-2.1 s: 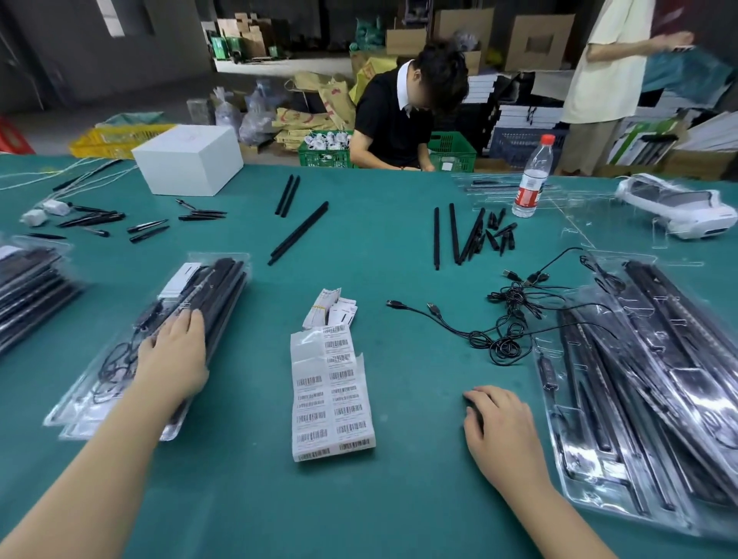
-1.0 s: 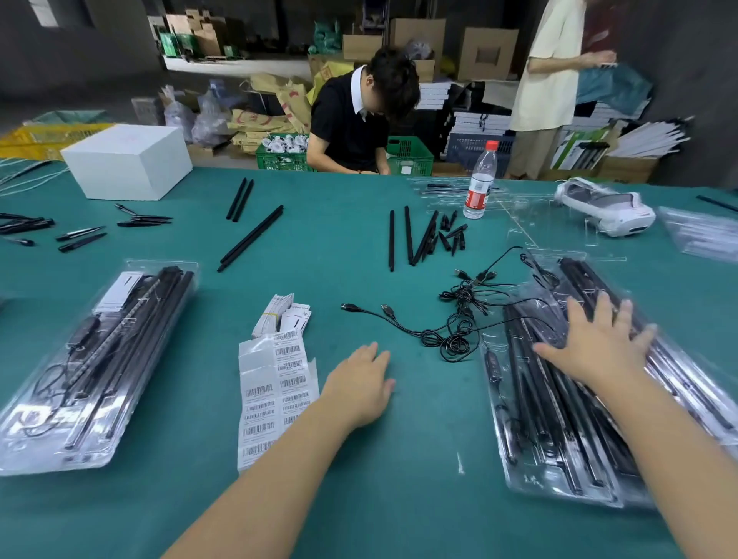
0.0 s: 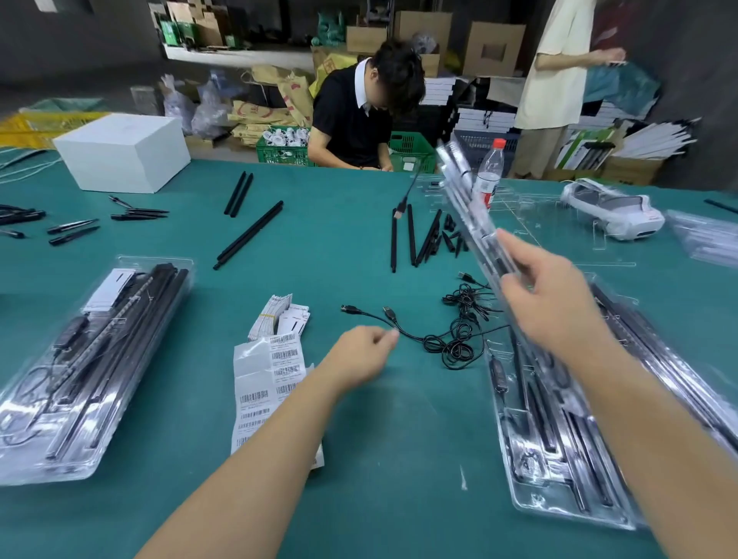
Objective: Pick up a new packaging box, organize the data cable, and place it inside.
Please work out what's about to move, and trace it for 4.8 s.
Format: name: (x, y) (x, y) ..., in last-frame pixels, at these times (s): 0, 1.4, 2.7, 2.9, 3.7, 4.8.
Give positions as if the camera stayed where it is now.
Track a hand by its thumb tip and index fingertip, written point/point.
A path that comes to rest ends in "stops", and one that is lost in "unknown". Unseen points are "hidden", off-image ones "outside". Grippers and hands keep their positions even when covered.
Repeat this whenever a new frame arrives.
clear blister pack of black lamp rods: (517, 294) (414, 404) (428, 414) (436, 430) (425, 436) (425, 436)
coiled black USB cable: (452, 173) (344, 302) (340, 300) (343, 314) (355, 343) (359, 319)
left hand: (397, 329)/(390, 354) (308, 261)/(317, 264) (330, 291)/(330, 293) (331, 305)/(332, 305) (320, 308)/(328, 292) (340, 322)/(360, 303)
right hand: (508, 280)/(492, 223) (428, 350)/(413, 373) (449, 356)/(434, 376) (454, 370)/(456, 378) (347, 336)/(339, 332) (362, 311)/(360, 311)

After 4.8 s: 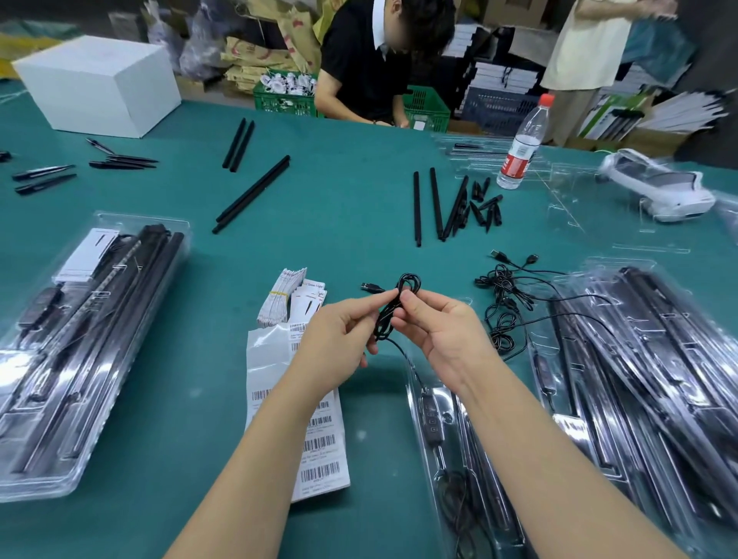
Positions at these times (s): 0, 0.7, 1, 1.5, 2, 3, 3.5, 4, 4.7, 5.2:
coiled black USB cable: (394, 307) (402, 310) (400, 308) (375, 314) (378, 305) (387, 334) (386, 344) (386, 337) (395, 336) (407, 351)
left hand: (372, 309)/(399, 288) (365, 332)/(366, 309) (356, 319)/(354, 294) (370, 302)/(374, 289) (378, 315)/(391, 311) (365, 337)/(371, 332) (386, 347)/(364, 346) (384, 337)/(371, 357) (399, 327)/(392, 358) (413, 328)/(407, 348)
right hand: (399, 297)/(397, 297) (398, 303)/(396, 302) (397, 300)/(395, 300) (371, 305)/(369, 300) (383, 305)/(369, 306) (386, 342)/(387, 346) (401, 333)/(393, 323) (396, 363)/(418, 329) (412, 355)/(424, 325) (416, 359)/(424, 329)

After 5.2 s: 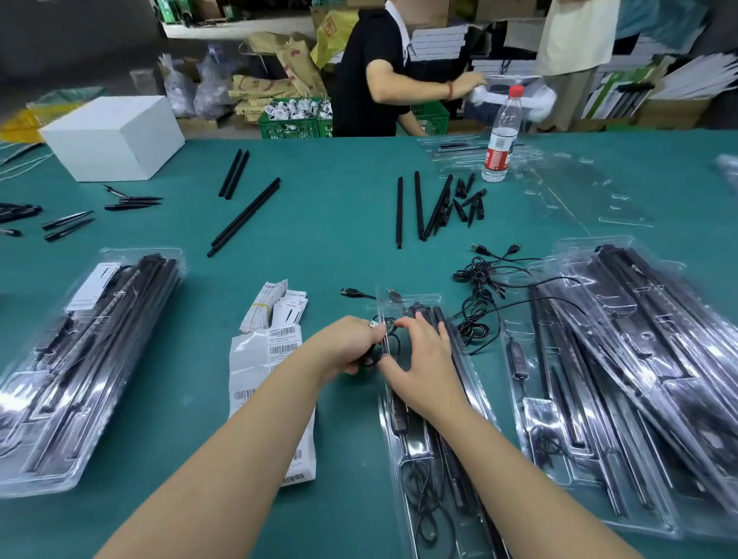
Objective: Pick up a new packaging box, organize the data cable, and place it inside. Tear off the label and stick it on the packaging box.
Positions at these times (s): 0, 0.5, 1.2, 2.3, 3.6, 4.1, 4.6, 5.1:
left hand: (384, 325)/(378, 345) (389, 333)/(377, 345) (368, 342)/(375, 337) (374, 359)/(378, 350) (282, 324)/(277, 326) (297, 322)/(280, 323) (287, 310)/(275, 315) (325, 285)/(327, 297)

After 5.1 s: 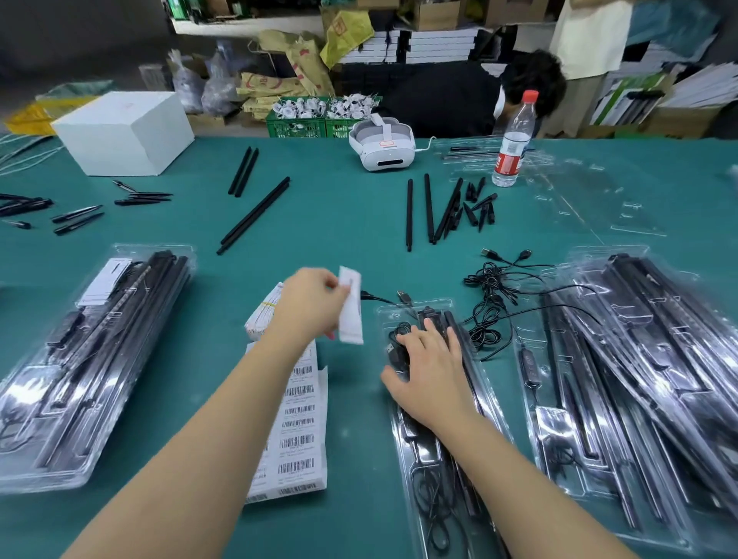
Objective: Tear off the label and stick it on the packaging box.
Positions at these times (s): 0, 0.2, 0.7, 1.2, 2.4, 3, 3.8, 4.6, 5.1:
small white product card: (351, 305) (364, 342) (371, 337) (380, 337) (401, 345) (402, 344) (402, 342) (401, 346) (392, 348)
left hand: (337, 287)/(340, 299) (349, 332)/(353, 338) (355, 331)/(361, 334) (370, 334)/(373, 335) (393, 319)/(400, 333) (393, 332)/(397, 338) (395, 334)/(394, 334) (401, 318)/(381, 317) (383, 300)/(380, 298)
right hand: (387, 363)/(398, 333) (391, 363)/(398, 333) (392, 361)/(401, 329) (392, 358)/(401, 328) (391, 362)/(401, 336) (404, 356)/(400, 329) (409, 358)/(400, 330) (384, 358)/(400, 328) (375, 286)/(384, 264)

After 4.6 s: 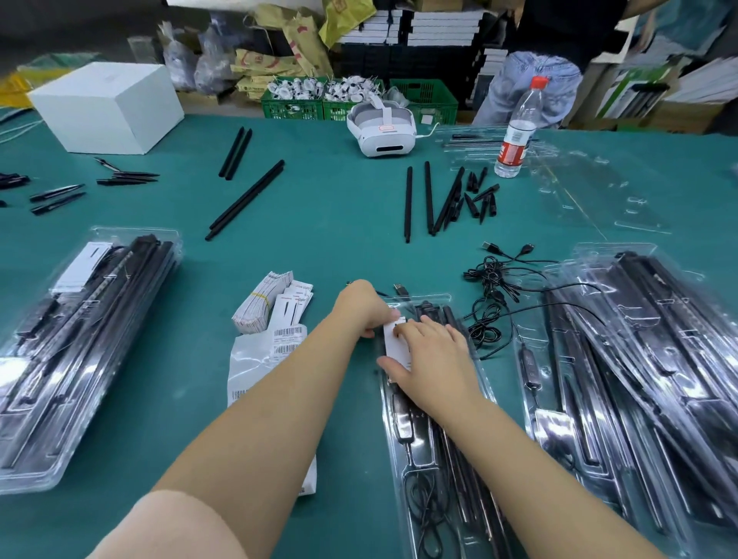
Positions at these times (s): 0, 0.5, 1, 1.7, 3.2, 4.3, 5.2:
clear blister pack of black lamp rods: (442, 428) (437, 421) (414, 407) (414, 411) (438, 347) (399, 362) (399, 362)
coiled black USB cable: hidden hidden hidden hidden (447, 232) (406, 283) (406, 283)
small white product card: (397, 342) (393, 346) (380, 343) (381, 348) (461, 274) (411, 304) (411, 304)
sheet of barcode labels: (268, 403) (268, 403) (268, 403) (268, 403) (268, 403) (270, 413) (304, 411)
small barcode sticker: hidden hidden hidden hidden hidden (248, 391) (296, 367)
left hand: (397, 313)/(376, 311) (379, 294)/(376, 292) (359, 286)/(352, 292) (364, 293)/(355, 291) (390, 276)/(380, 276) (238, 367)/(220, 326) (279, 337)/(275, 316)
right hand: (379, 355)/(396, 323) (371, 280)/(381, 256) (368, 288)/(365, 291) (371, 294)/(366, 294) (438, 239)/(422, 236) (382, 341)/(379, 333) (281, 367)/(274, 345)

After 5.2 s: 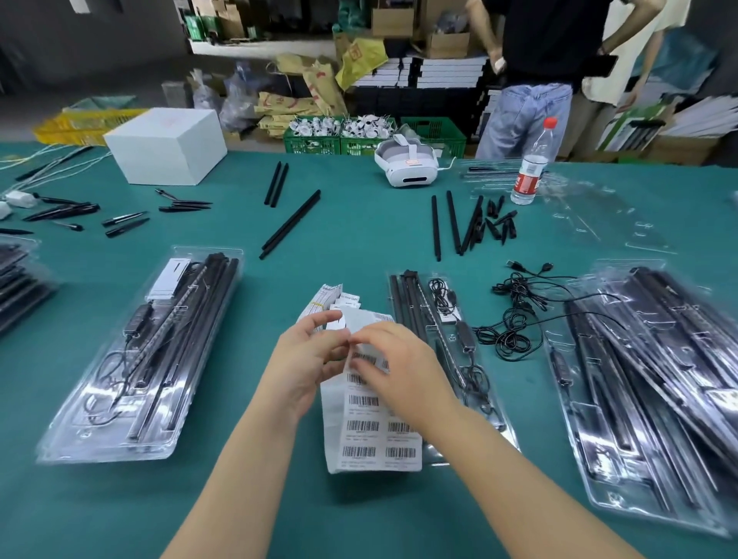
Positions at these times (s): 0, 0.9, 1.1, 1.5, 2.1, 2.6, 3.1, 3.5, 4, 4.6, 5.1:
sheet of barcode labels: (371, 398) (370, 393) (351, 382) stops
small barcode sticker: (364, 360) (364, 354) (366, 344) (391, 332) (450, 361) (473, 350) (482, 363) (493, 387) (481, 383) (483, 398) (483, 400)
left hand: (349, 334)/(341, 318) (346, 338)/(343, 324) (328, 336)/(324, 323) (345, 297)/(348, 292) (441, 347)/(448, 342) (463, 355)/(462, 356) (479, 371)/(478, 377) (501, 390)/(491, 385) (478, 363)/(476, 372) (485, 378)/(482, 386) (485, 380)/(485, 384)
right hand: (356, 358)/(349, 339) (359, 350)/(358, 347) (359, 343)/(357, 338) (396, 330)/(387, 308) (458, 345)/(464, 311) (481, 347)/(481, 353) (491, 349)/(491, 356) (486, 369)/(487, 369) (485, 394)/(489, 361) (505, 403)/(489, 379) (491, 408)/(486, 379)

